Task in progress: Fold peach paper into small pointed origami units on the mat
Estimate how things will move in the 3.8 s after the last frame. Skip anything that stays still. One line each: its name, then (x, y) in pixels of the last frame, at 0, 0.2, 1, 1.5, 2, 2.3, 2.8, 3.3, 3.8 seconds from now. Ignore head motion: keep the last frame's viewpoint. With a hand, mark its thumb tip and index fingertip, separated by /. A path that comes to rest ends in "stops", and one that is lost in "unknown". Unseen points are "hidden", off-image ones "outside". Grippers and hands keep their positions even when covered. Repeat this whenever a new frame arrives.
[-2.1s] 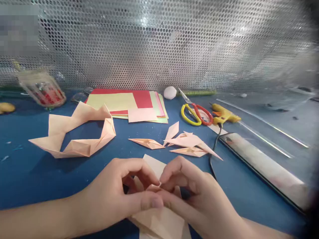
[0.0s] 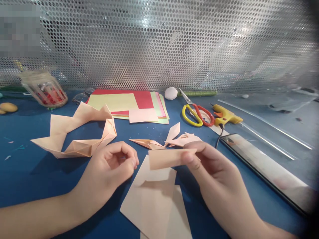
small peach paper piece: (168, 159) (158, 175) (152, 190) (150, 202) (159, 205) (156, 208) (152, 206) (148, 189) (145, 179)
left hand: (136, 161)/(132, 169) (140, 153)/(140, 163) (174, 211)/(171, 177) (162, 180)/(152, 176) (160, 183)/(160, 180) (157, 180)/(154, 185) (155, 170)/(149, 179) (154, 166)/(145, 163) (149, 155)/(145, 161)
right hand: (181, 149)/(182, 162) (169, 158)/(173, 171) (160, 182)/(165, 180) (162, 166)/(156, 170) (156, 174)/(154, 169) (152, 191)/(160, 184) (155, 178)/(157, 174) (163, 166)/(160, 146) (159, 169)/(173, 173)

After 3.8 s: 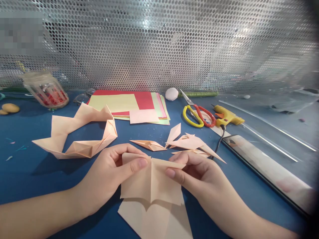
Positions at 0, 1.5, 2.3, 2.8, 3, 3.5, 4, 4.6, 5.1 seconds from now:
small peach paper piece: (146, 181) (139, 150) (149, 163) (132, 169) (140, 171) (130, 183) (127, 180) (129, 190) (131, 198)
small torn peach paper half: hidden (180, 154) (152, 166) (133, 171) (141, 173) (131, 185) (128, 181) hidden hidden
peach paper rectangle: (146, 218) (146, 218) (146, 218) (155, 193) (167, 179) (163, 177) (159, 175) (156, 174) (155, 173)
left hand: (149, 156)/(146, 162) (139, 143)/(130, 165) (148, 161)/(149, 154) (130, 149)/(142, 140) (136, 152)/(146, 142) (158, 189)/(162, 163) (158, 186)/(153, 172) (157, 184)/(137, 184) (161, 182)/(136, 182)
right hand: (160, 171)/(174, 175) (169, 160)/(171, 173) (154, 203)/(159, 155) (158, 193)/(154, 158) (166, 182)/(156, 172) (170, 177)/(155, 172) (165, 184)/(157, 158) (160, 184)/(157, 170) (157, 184)/(158, 169)

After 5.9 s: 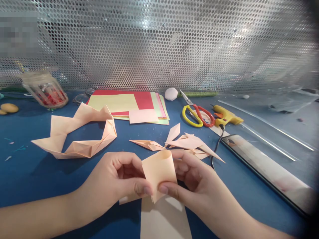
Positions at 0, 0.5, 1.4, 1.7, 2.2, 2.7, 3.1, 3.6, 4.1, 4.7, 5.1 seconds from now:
peach paper rectangle: (159, 173) (160, 174) (160, 174) (165, 184) (170, 199) (162, 213) (159, 218) (153, 208) (155, 187) (161, 197) (167, 174)
left hand: (158, 189)/(145, 186) (157, 192)/(145, 188) (158, 181)/(142, 187) (159, 176)/(143, 187) (163, 192)/(143, 201) (161, 207)/(160, 202) (151, 189)/(151, 207) (153, 177)/(143, 194) (148, 159)/(142, 174) (145, 169)/(142, 178) (137, 154)/(133, 162)
right hand: (158, 186)/(159, 162) (155, 186)/(155, 167) (156, 186)/(156, 174) (169, 168)/(180, 181) (171, 170)/(183, 183) (154, 200)/(167, 199) (150, 204)/(154, 202) (153, 197)/(168, 210) (164, 172)/(173, 188) (169, 169)/(171, 184) (183, 150)/(183, 168)

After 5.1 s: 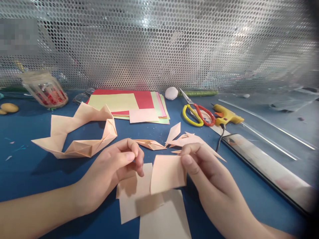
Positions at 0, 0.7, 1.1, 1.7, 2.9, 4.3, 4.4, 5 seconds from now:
peach paper rectangle: (168, 173) (177, 192) (183, 195) (172, 212) (176, 212) (177, 195) (170, 202) (172, 177)
left hand: (138, 153)/(134, 162) (157, 192)/(138, 180) (154, 171)/(145, 167) (157, 177)/(147, 174) (155, 177)/(152, 181) (168, 201)/(158, 194) (163, 185)/(156, 192) (144, 187)/(132, 191)
right hand: (184, 149)/(184, 167) (164, 183)/(164, 167) (165, 165)/(170, 165) (155, 186)/(169, 194) (160, 185)/(172, 195) (167, 167)/(172, 174) (164, 174)/(169, 179) (179, 149)/(180, 160)

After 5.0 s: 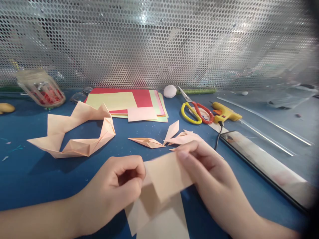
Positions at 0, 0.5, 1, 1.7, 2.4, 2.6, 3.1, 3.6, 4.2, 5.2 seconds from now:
peach paper rectangle: (169, 175) (157, 205) (161, 213) (161, 213) (157, 204) (157, 205) (157, 208) (154, 194) (153, 181) (151, 180)
left hand: (142, 185)/(129, 190) (129, 146)/(124, 158) (163, 198)/(161, 180) (167, 209)/(155, 198) (157, 172)/(155, 174) (157, 178)/(156, 179) (155, 180)/(148, 188) (157, 176)/(138, 186) (157, 175)/(144, 171) (158, 182)/(141, 170)
right hand: (176, 147)/(177, 158) (156, 180)/(163, 166) (158, 179)/(166, 174) (158, 188)/(164, 183) (153, 175)/(153, 179) (153, 179)/(153, 180) (154, 182)/(158, 186) (155, 174)/(157, 177) (157, 176)/(159, 175) (161, 168)/(174, 183)

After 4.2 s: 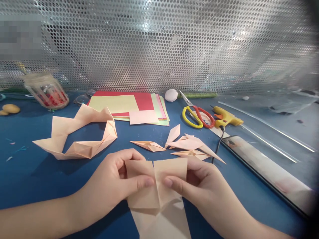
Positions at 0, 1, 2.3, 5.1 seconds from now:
peach paper rectangle: (156, 185) (153, 184) (143, 162) (148, 182)
torn peach paper square: hidden hidden (177, 157) (153, 182)
left hand: (159, 179)/(146, 175) (161, 186)/(143, 173) (160, 178)/(148, 154) (155, 221)/(175, 175)
right hand: (159, 180)/(161, 179) (164, 172)/(176, 187) (166, 163)/(174, 181) unknown

